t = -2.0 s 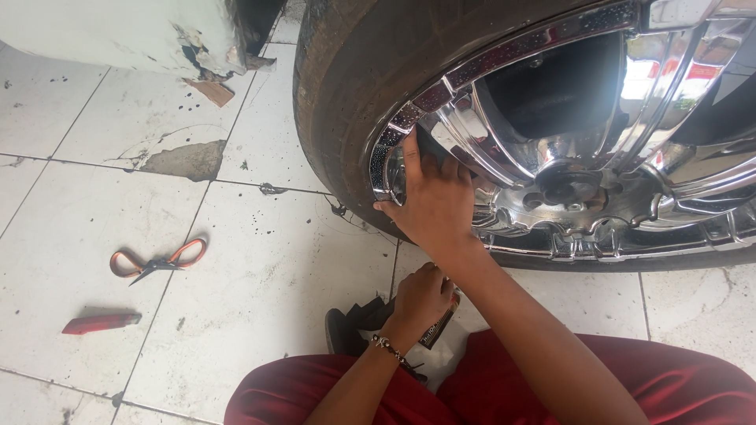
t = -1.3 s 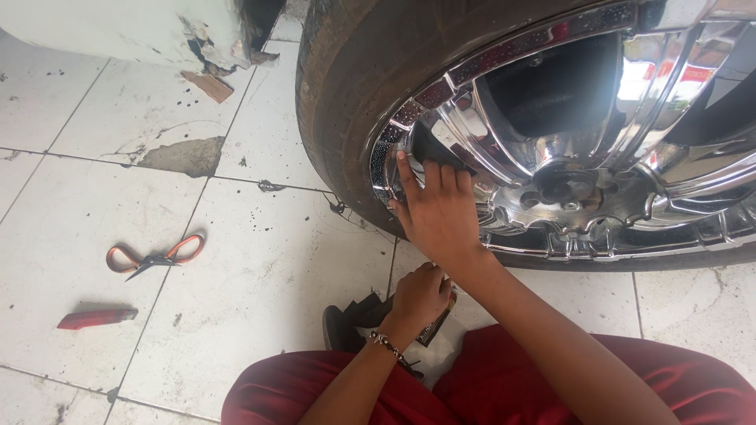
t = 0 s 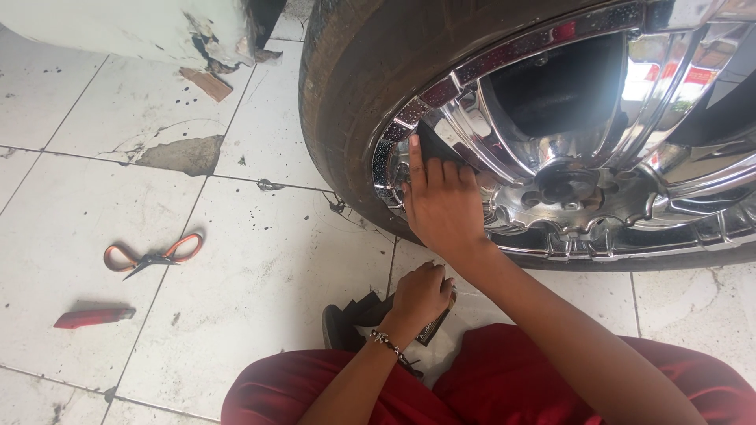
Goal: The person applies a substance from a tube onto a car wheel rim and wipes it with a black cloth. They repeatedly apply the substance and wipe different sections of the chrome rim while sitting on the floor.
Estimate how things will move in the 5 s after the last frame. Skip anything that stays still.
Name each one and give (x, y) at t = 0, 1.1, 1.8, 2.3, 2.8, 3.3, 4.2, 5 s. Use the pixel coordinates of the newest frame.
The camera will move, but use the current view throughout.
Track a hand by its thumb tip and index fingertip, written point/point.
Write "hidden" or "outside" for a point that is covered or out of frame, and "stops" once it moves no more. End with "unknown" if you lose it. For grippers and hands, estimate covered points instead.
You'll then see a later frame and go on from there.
black cloth: (370, 309) (370, 309) (370, 308) (371, 306) (370, 307) (369, 311) (368, 309) (377, 285)
left hand: (452, 280)/(438, 286) (451, 280)/(438, 284) (453, 278)/(440, 281) (454, 276)/(442, 278) (453, 271)/(440, 276) (449, 270)/(436, 276) (447, 268)/(434, 274) (354, 218)/(366, 211)
right hand: (408, 187)/(418, 138) (405, 192)/(416, 145) (406, 191)/(409, 143) (409, 194)/(406, 146) (408, 190)/(417, 139) (409, 180)/(425, 125) (410, 176)/(431, 122) (399, 286)/(403, 275)

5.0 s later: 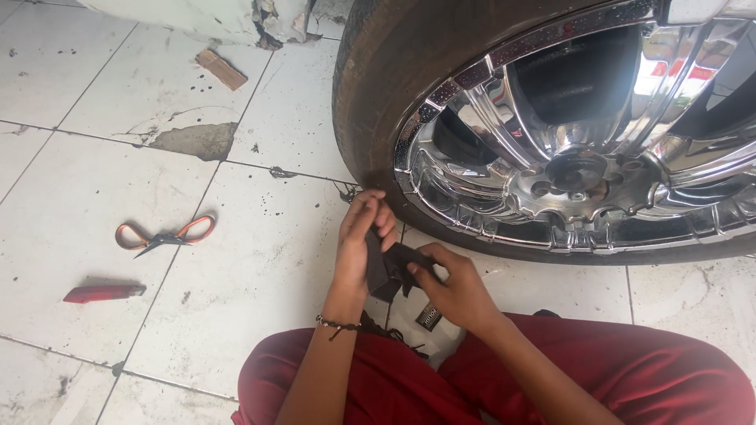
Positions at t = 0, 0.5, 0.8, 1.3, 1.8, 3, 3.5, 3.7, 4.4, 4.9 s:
black cloth: (391, 267) (461, 256) (450, 266) (432, 258) (429, 221) (409, 158) (413, 172) (410, 170) (437, 154) (431, 150)
left hand: (373, 201)/(383, 196) (437, 269)/(437, 257) (435, 266)/(438, 250) (421, 250)/(425, 236) (389, 212)/(373, 188) (368, 206)/(361, 192) (366, 204)/(359, 188) (366, 205)/(357, 191) (417, 223)/(422, 204) (390, 229)/(401, 216)
right hand: (411, 269)/(415, 259) (471, 249)/(492, 248) (461, 254)/(484, 262) (454, 254)/(445, 225) (441, 189)/(445, 196) (414, 125)/(430, 133) (430, 155)/(449, 167) (432, 157)/(437, 148) (424, 165)/(450, 146) (433, 150)/(438, 135)

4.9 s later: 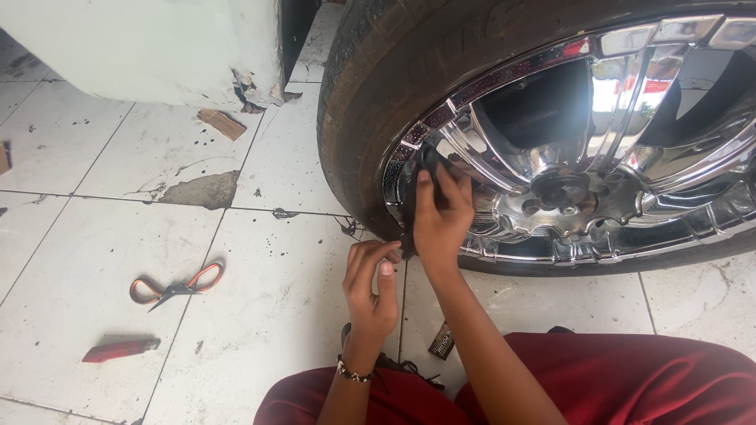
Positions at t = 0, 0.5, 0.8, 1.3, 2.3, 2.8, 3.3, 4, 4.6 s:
black cloth: (421, 177) (430, 167) (429, 163) (436, 171) (424, 180) (423, 176) (427, 194) (416, 209) (420, 211)
left hand: (386, 260)/(397, 246) (386, 253)/(397, 240) (389, 257)/(397, 244) (395, 257)/(403, 245) (404, 254)/(410, 245) (402, 255)/(407, 247) (403, 256)/(408, 250) (408, 258)/(412, 253) (408, 259)/(414, 254)
right hand: (422, 177)/(426, 161) (413, 203)/(409, 171) (411, 197)/(412, 152) (412, 218)/(419, 162) (427, 171)/(429, 148) (421, 202)/(411, 174) (425, 200)/(417, 179) (414, 181)/(422, 167) (410, 177)/(427, 163)

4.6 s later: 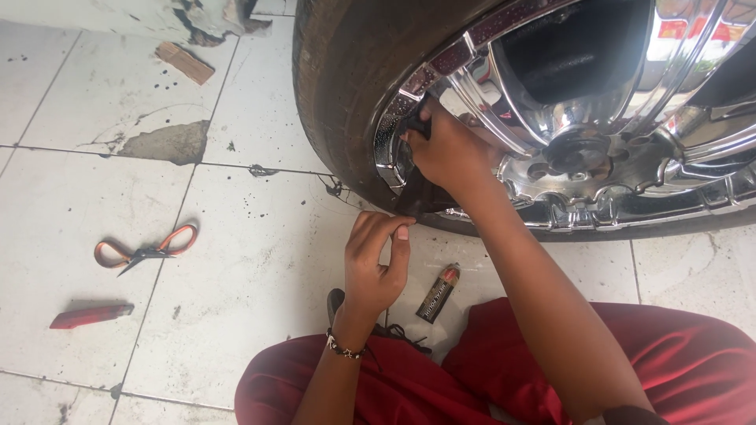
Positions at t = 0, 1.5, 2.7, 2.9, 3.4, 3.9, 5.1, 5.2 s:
black cloth: (416, 175) (410, 172) (408, 176) (412, 174) (408, 178) (405, 173) (558, 274) (549, 279)
metal polish tube: (438, 293) (438, 293) (438, 293) (438, 293) (438, 293) (438, 293) (468, 259) (469, 257)
left hand: (404, 228)/(410, 223) (407, 232)/(411, 227) (409, 234)/(413, 229) (409, 233)/(413, 228) (409, 235)/(413, 231) (404, 231)/(409, 229) (474, 261)/(469, 254) (478, 258)/(478, 246)
right hand: (406, 136)/(425, 121) (410, 132)/(423, 126) (405, 137)/(415, 115) (414, 129)/(424, 116) (406, 136)/(419, 122) (403, 140)/(413, 123) (555, 247)/(541, 242) (548, 250)/(534, 239)

